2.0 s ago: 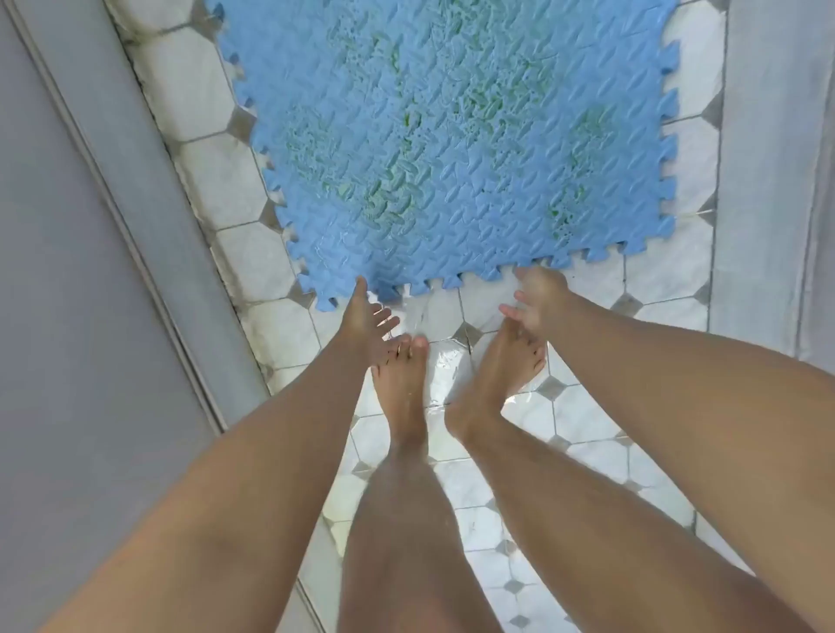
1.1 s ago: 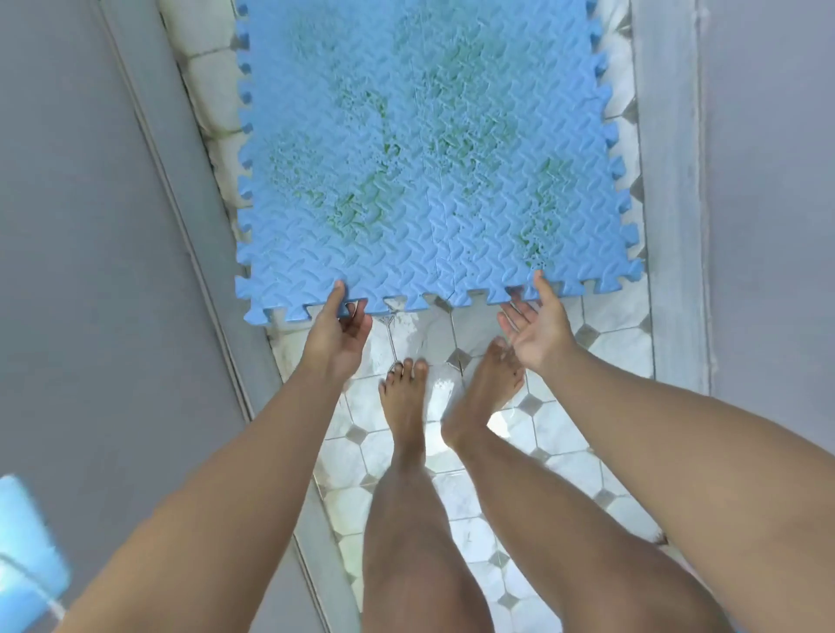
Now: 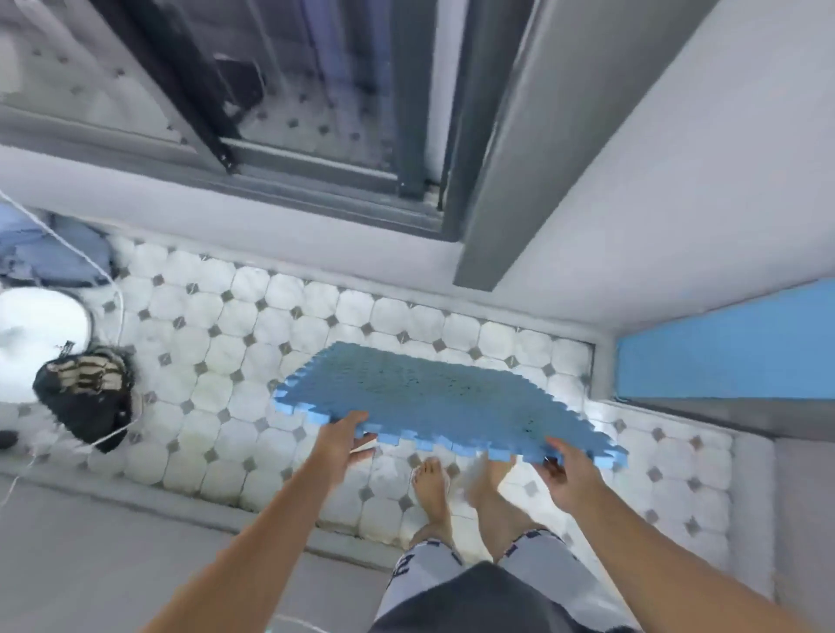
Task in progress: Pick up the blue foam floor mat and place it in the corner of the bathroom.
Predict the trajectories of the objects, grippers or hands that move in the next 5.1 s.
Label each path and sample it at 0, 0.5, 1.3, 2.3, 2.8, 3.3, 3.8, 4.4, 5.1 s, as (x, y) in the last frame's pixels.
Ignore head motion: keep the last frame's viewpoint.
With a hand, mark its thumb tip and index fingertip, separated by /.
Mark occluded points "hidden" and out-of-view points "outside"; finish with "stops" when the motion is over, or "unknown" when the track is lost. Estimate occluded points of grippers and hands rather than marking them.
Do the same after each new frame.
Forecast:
blue foam floor mat: (437, 398) (616, 477) (708, 564) (707, 530) (679, 508) (675, 517) (646, 506) (619, 498) (619, 498)
left hand: (363, 417)/(367, 417) (609, 438)/(605, 431) (797, 527)/(789, 515) (778, 496)/(774, 488) (772, 491)/(753, 472) (756, 501)/(744, 493) (712, 489)/(689, 476) (714, 523)/(696, 502) outside
right hand: (543, 441)/(547, 438) (731, 628)/outside outside outside outside outside (686, 619)/(679, 615) outside outside

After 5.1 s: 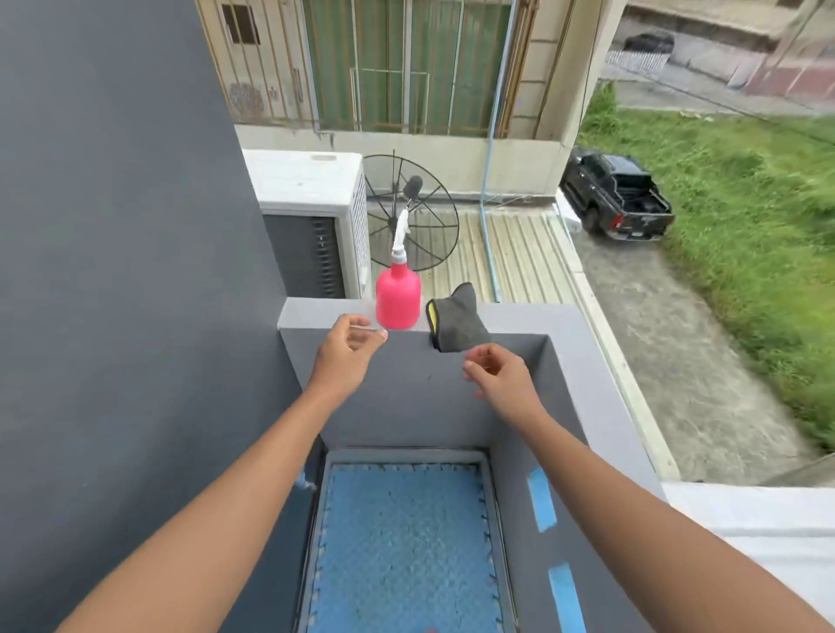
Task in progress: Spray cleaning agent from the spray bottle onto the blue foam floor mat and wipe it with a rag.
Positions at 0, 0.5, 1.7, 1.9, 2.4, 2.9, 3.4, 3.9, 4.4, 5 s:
pink spray bottle: (398, 287) (398, 287) (344, 569) (333, 632) outside outside outside outside outside outside
gray and yellow rag: (455, 321) (455, 321) (431, 500) (428, 554) (413, 553) (418, 555) (420, 558) stops
left hand: (386, 331)/(372, 327) (417, 254)/(390, 237) (355, 479)/(365, 482) (356, 550)/(359, 557) (357, 602)/(354, 604) (353, 632)/outside outside outside (333, 630)/outside (331, 619)/outside
right hand: (469, 366)/(467, 362) (458, 304)/(480, 304) (435, 489)/(432, 480) (435, 541)/(433, 534) (414, 544)/(416, 543) (416, 547)/(418, 540) (416, 552)/(420, 544) (415, 554)/(419, 550) stops

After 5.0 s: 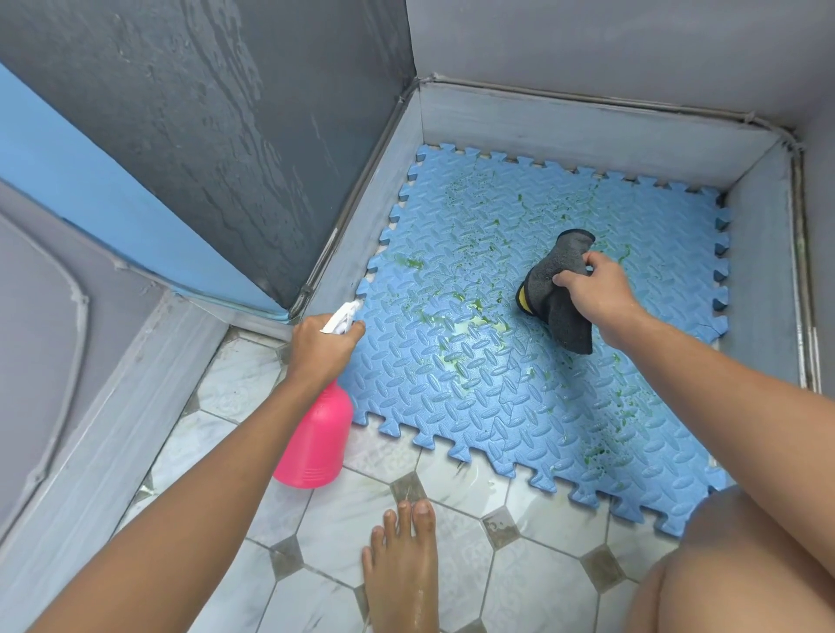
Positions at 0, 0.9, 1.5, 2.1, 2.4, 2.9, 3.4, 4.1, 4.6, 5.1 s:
pink spray bottle: (317, 420) (323, 429) (316, 430) (302, 436) (301, 430) (310, 420) (311, 422) (333, 419) (415, 423) (426, 420)
gray and yellow rag: (557, 290) (560, 287) (554, 288) (544, 280) (509, 277) (397, 399) (413, 347) (458, 380) (685, 316) (662, 313)
left hand: (364, 321)/(342, 345) (403, 357)/(372, 373) (380, 325)/(344, 355) (393, 385)/(366, 396) (373, 347)/(352, 358) (351, 317)/(338, 324) (356, 319)/(346, 330) (403, 332)/(398, 345) (533, 388)/(496, 389) (522, 357)/(491, 361)
right hand: (556, 272)/(563, 271) (560, 270)/(567, 268) (553, 274)/(562, 271) (545, 272)/(555, 262) (506, 289)/(511, 268) (400, 437)/(380, 410) (402, 373)/(402, 351) (472, 384)/(444, 369) (690, 324)/(678, 300) (669, 310)/(677, 296)

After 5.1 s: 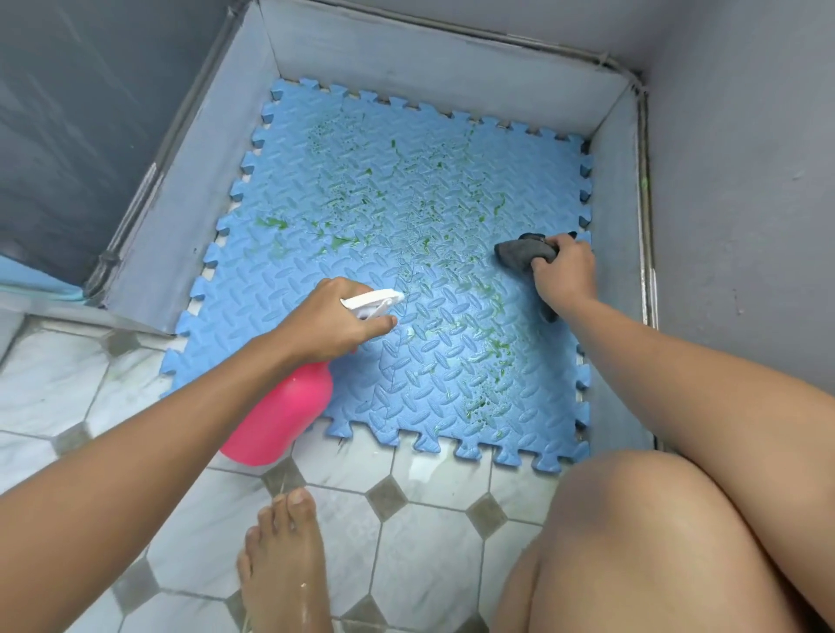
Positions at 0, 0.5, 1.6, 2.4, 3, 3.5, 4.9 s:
pink spray bottle: (287, 402) (292, 416) (264, 402) (267, 401) (267, 399) (256, 419) (295, 353)
gray and yellow rag: (535, 261) (536, 263) (414, 405) (530, 344) (488, 388) (537, 258) (536, 256)
left hand: (392, 318)/(360, 326) (419, 380)/(389, 371) (384, 317)/(358, 330) (378, 310)/(354, 323) (375, 305)/(353, 322) (355, 317)/(308, 327) (396, 265)/(356, 271)
right hand: (540, 258)/(547, 243) (536, 265)/(547, 247) (438, 421)/(419, 410) (546, 351)/(519, 340) (493, 383)/(475, 374) (548, 259)/(560, 247) (549, 265)/(558, 245)

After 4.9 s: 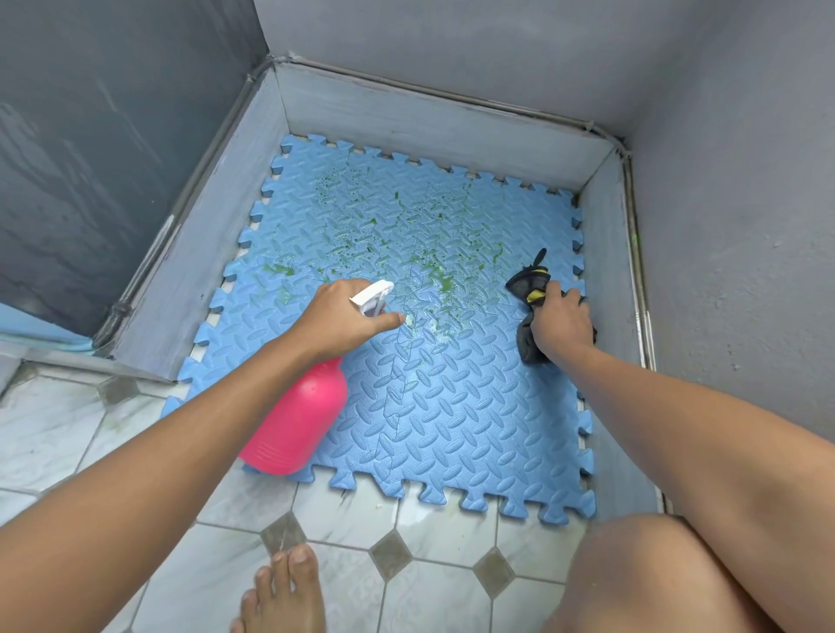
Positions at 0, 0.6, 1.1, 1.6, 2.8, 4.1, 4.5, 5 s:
pink spray bottle: (303, 402) (299, 405) (296, 415) (268, 422) (249, 418) (248, 319) (283, 328) (309, 300)
gray and yellow rag: (534, 303) (534, 304) (534, 303) (534, 303) (387, 347) (504, 284) stops
left hand: (404, 314)/(364, 319) (389, 304)/(345, 319) (410, 336)/(367, 336) (373, 326)/(334, 339) (325, 301)/(292, 319) (316, 218)/(278, 237) (379, 263)/(339, 265) (390, 224)/(357, 231)
right hand: (547, 311)/(554, 292) (549, 312)/(555, 290) (545, 308)/(555, 289) (545, 312)/(555, 288) (379, 373)/(375, 343) (516, 296)/(516, 276) stops

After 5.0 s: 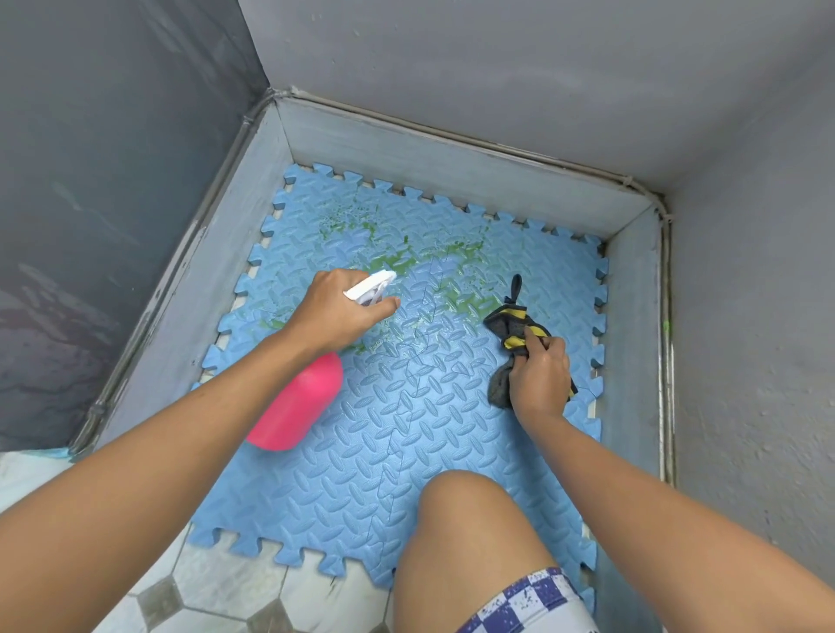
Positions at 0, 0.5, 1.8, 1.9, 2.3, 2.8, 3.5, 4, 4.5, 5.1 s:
pink spray bottle: (303, 389) (313, 391) (297, 384) (297, 385) (268, 424) (224, 462) (162, 486) (157, 495) stops
gray and yellow rag: (514, 343) (516, 343) (554, 238) (553, 237) (406, 251) (527, 253) (276, 397) (479, 266) (300, 408) (360, 338)
left hand: (395, 299)/(357, 310) (420, 322)/(384, 325) (386, 285)/(351, 306) (388, 287)/(348, 304) (354, 317)/(325, 326) (319, 353)/(280, 362) (220, 347)/(180, 376) (217, 352)/(175, 382) (209, 354)/(168, 383) (217, 353)/(176, 381)
right hand: (526, 359)/(530, 333) (523, 360)/(529, 334) (564, 246)/(572, 242) (565, 243)/(574, 241) (406, 264)/(412, 243) (540, 260)/(547, 254) (296, 416)/(270, 386) (475, 282)/(481, 276) (317, 407)/(290, 396) (370, 322)/(360, 308)

